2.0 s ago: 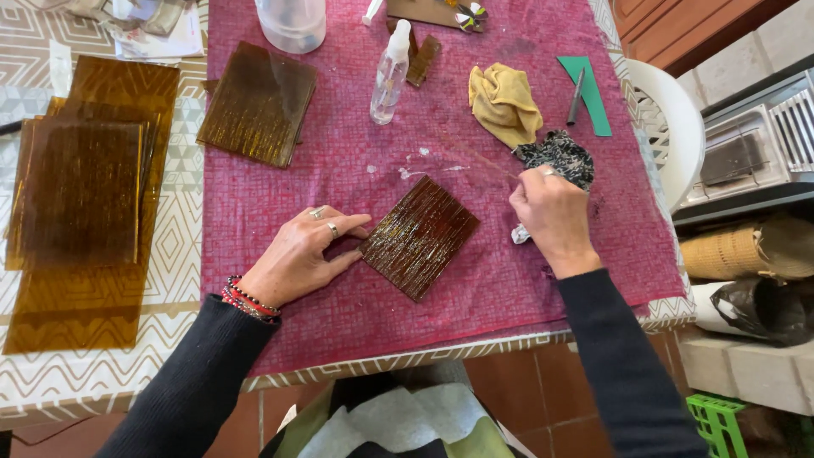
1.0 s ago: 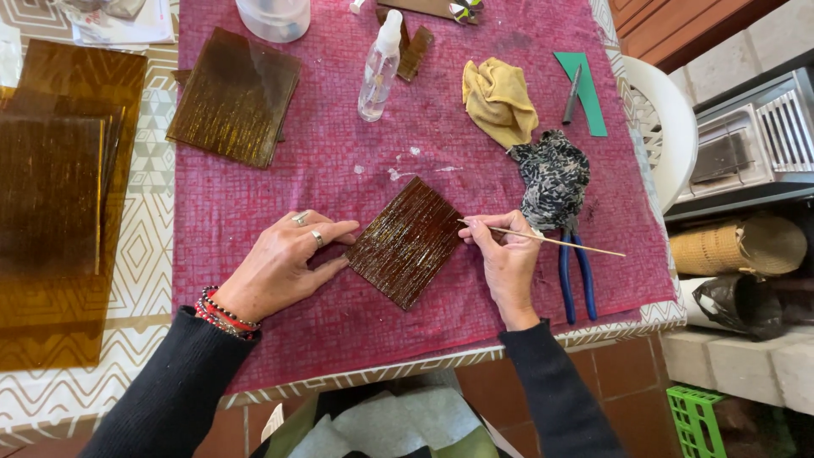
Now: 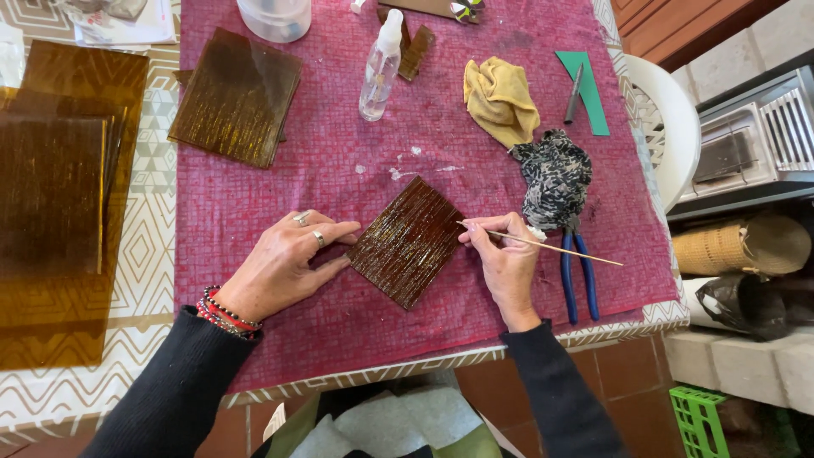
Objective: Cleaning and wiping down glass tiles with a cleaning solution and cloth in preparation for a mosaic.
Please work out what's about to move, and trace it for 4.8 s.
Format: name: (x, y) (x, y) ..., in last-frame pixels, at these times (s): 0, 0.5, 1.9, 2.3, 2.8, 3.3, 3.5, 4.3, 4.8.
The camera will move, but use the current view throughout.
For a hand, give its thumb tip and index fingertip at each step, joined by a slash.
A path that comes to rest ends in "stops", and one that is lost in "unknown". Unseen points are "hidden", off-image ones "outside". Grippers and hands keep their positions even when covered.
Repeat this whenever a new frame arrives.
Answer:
thin wooden skewer: (539, 244) (538, 244) (496, 129) (463, 151) stops
small white cotton wad: (538, 234) (538, 234) (538, 234) (519, 245) (478, 228) (406, 243) (373, 264) (369, 220) (372, 213)
left hand: (344, 262)/(356, 225) (345, 262)/(357, 225) (340, 263)/(353, 226) (341, 261)/(353, 223) (334, 261)/(348, 220) (337, 261)/(348, 206) (336, 263)/(347, 201) (337, 270)/(334, 182) (309, 265)/(330, 178)
right hand: (473, 223)/(478, 226) (472, 221)/(478, 227) (480, 189)/(488, 174) (519, 246)/(521, 231) (480, 227)/(480, 210) (428, 246)/(411, 238) (397, 268)/(378, 259) (388, 236)/(366, 227) (394, 208)/(383, 204)

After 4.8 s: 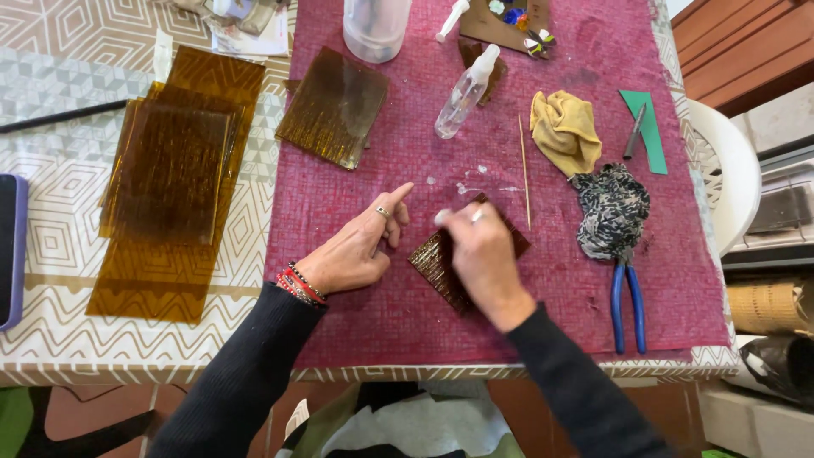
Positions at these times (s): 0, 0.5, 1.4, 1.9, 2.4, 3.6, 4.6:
small white cotton wad: (444, 218) (430, 232) (539, 230) (546, 243) stops
black-and-white patterned cloth: (612, 210) (612, 210) (612, 210) (612, 210) (631, 209) (472, 210) (429, 258)
left hand: (378, 258)/(410, 183) (377, 256)/(412, 186) (450, 299)/(420, 231) (454, 300)/(419, 234) (413, 267)/(420, 240) (388, 271)/(392, 200) (378, 271)/(400, 213)
right hand: (461, 217)/(451, 212) (445, 246)/(424, 238) (540, 236)/(535, 228) (551, 253)/(559, 243) (640, 206)/(657, 191) (445, 215)/(455, 226) (413, 258)/(425, 264)

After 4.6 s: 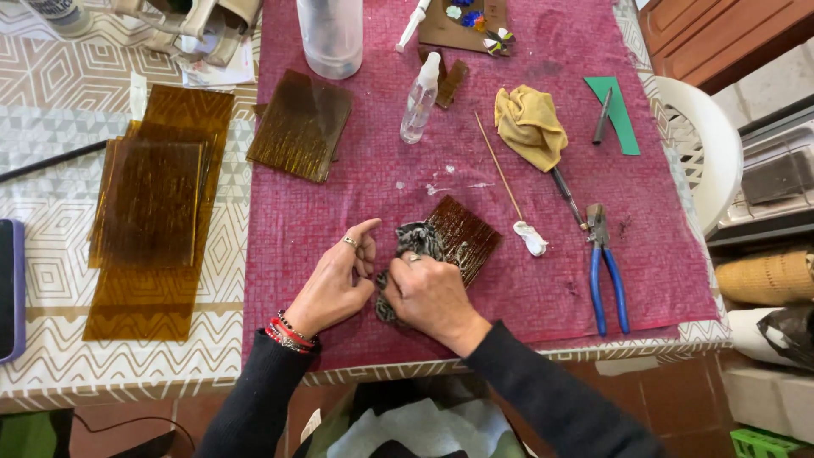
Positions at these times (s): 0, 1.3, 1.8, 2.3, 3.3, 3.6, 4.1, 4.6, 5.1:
textured amber glass tile: (444, 252) (444, 252) (444, 252) (444, 252) (417, 228) (405, 248) stops
black-and-white patterned cloth: (413, 261) (447, 229) (454, 214) (466, 270) (525, 298) (522, 298) (443, 240) (408, 209) (388, 255)
left hand: (364, 278)/(378, 220) (364, 275)/(368, 235) (425, 335)/(393, 261) (442, 321)/(401, 257) (442, 284)/(471, 265) (424, 326)/(451, 301) (350, 288)/(344, 271) (347, 289)/(344, 280) (347, 290)/(343, 285)
right hand: (397, 262)/(409, 266) (433, 253)/(420, 216) (437, 218)/(440, 179) (471, 296)/(443, 271) (577, 284)/(566, 278) (568, 285)/(565, 285) (434, 224)/(441, 212) (398, 186)/(401, 183) (374, 247)/(368, 243)

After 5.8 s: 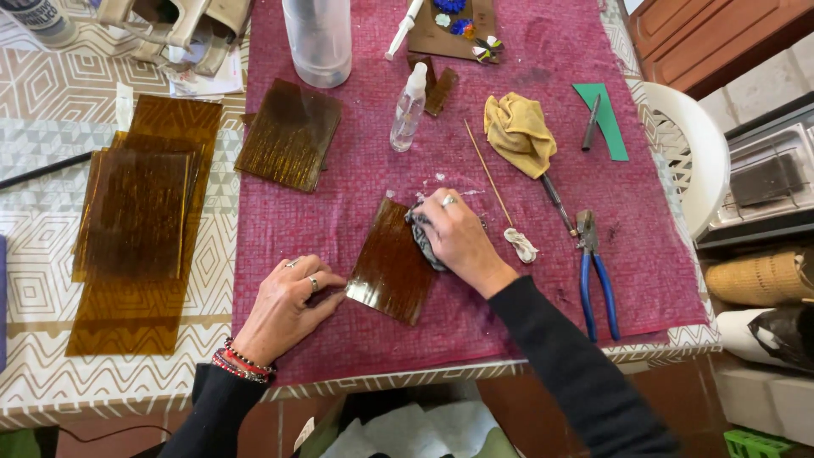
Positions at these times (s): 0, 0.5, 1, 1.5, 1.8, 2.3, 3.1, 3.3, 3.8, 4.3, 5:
black-and-white patterned cloth: (430, 234) (433, 232) (448, 229) (467, 230) (467, 214) (469, 217) (472, 212) (476, 208) (468, 208) (517, 216) (486, 154)
left hand: (340, 298)/(340, 282) (415, 305)/(418, 273) (415, 297)/(413, 259) (415, 298)/(413, 262) (416, 299)/(413, 263) (414, 300)/(411, 261) (416, 299)/(413, 261) (417, 298)/(414, 261) (415, 300)/(414, 261) (418, 288)/(416, 243) (436, 280)/(377, 213)
right hand: (424, 223)/(418, 212) (430, 232)/(417, 218) (442, 232)/(422, 222) (460, 242)/(439, 230) (451, 243)/(432, 224) (457, 244)/(432, 223) (462, 243)/(437, 226) (467, 242)/(439, 226) (453, 237)/(430, 222) (511, 209)/(496, 197) (528, 214)/(530, 201)

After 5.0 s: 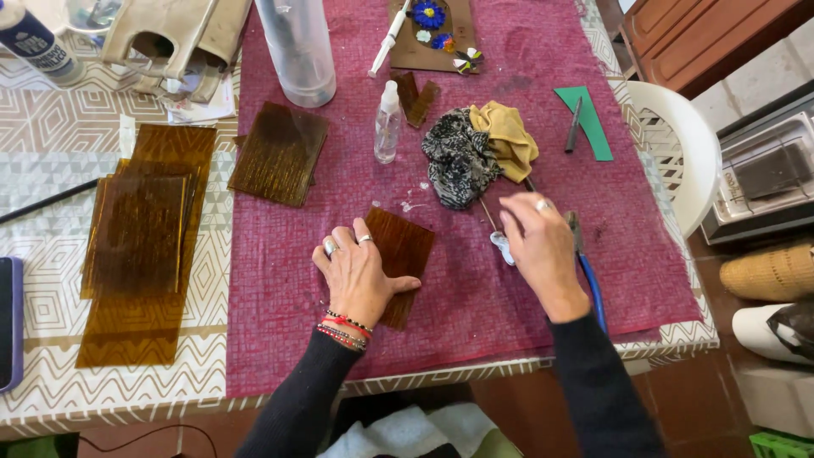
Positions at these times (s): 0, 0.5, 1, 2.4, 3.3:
textured amber glass tile: (389, 266) (404, 265) (410, 255) stops
small white cotton wad: (502, 248) (492, 241) (480, 251) (449, 243) (463, 260)
left hand: (415, 283)/(355, 221) (413, 225)/(414, 217) (436, 246)/(428, 210) (450, 282)/(425, 203) (452, 281)/(422, 203)
right hand: (502, 215)/(503, 202) (498, 246)/(498, 234) (486, 255)/(480, 239) (462, 246)/(454, 239) (472, 267)/(463, 253)

